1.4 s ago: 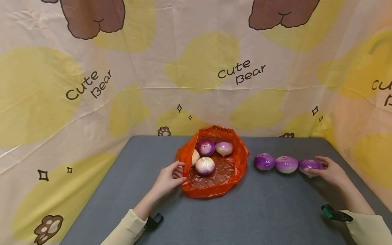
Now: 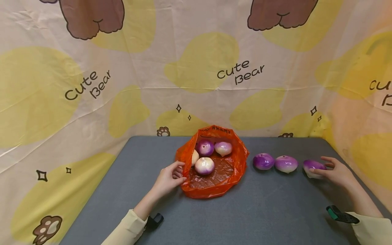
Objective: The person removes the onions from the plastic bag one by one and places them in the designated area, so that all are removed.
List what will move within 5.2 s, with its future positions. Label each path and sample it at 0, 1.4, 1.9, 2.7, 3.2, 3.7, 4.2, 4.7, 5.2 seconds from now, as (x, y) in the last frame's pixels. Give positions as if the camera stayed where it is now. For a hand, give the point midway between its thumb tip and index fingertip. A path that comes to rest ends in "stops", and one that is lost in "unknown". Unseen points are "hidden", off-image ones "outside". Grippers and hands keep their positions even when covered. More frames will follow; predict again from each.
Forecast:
right hand: (316, 164) (315, 164) (315, 154) (253, 140) (222, 144) (206, 153) (201, 161) (200, 164) (205, 162)

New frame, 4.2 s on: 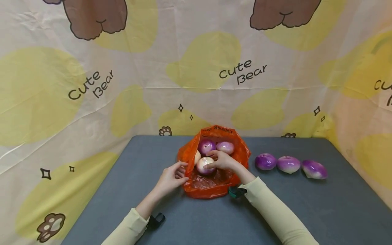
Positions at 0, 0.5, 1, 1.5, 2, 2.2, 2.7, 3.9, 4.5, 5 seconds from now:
white onion with purple base: (206, 166) (206, 167) (209, 164) (227, 165) (244, 165) (249, 166) (266, 173) (271, 182) stops
right hand: (203, 161) (202, 164) (206, 162) (224, 163) (241, 164) (247, 164) (263, 171) (269, 179) (273, 179) (274, 170)

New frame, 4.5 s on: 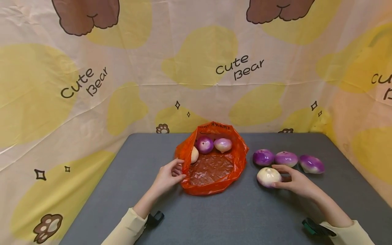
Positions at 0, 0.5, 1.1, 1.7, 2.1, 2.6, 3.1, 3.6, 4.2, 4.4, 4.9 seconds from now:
right hand: (271, 175) (272, 166) (246, 151) (212, 142) (200, 144) (193, 146) (189, 152) (188, 154) (188, 154) (190, 154) (196, 154)

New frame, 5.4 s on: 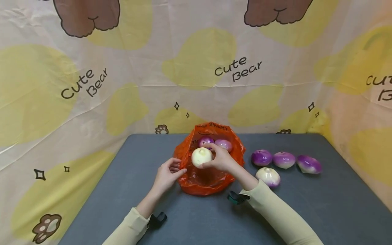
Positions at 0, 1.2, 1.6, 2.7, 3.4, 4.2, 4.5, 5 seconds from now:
pale white onion: (202, 158) (235, 160) (249, 157) (283, 158) (295, 169) (294, 181) stops
right hand: (199, 156) (232, 159) (247, 155) (281, 156) (293, 168) (292, 178) stops

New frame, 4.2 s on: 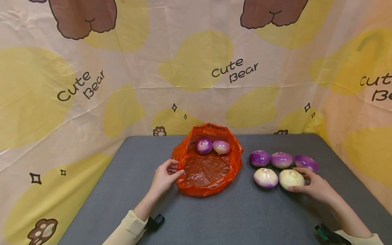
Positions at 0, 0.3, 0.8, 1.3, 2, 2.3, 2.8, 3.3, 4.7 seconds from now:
right hand: (290, 178) (290, 177) (289, 179) (294, 176) (281, 160) (265, 152) (240, 143) (221, 141) (200, 144)

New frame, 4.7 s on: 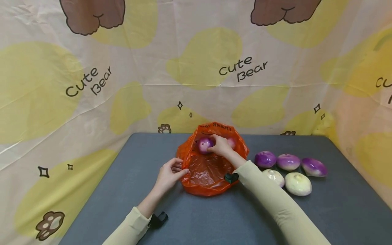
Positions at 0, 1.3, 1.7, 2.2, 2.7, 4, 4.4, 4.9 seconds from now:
purple onion: (205, 146) (200, 147) (200, 149) (202, 151) (205, 153) (236, 157) (253, 156) (268, 157)
right hand: (205, 143) (195, 147) (195, 148) (197, 150) (201, 152) (231, 157) (249, 155) (264, 156)

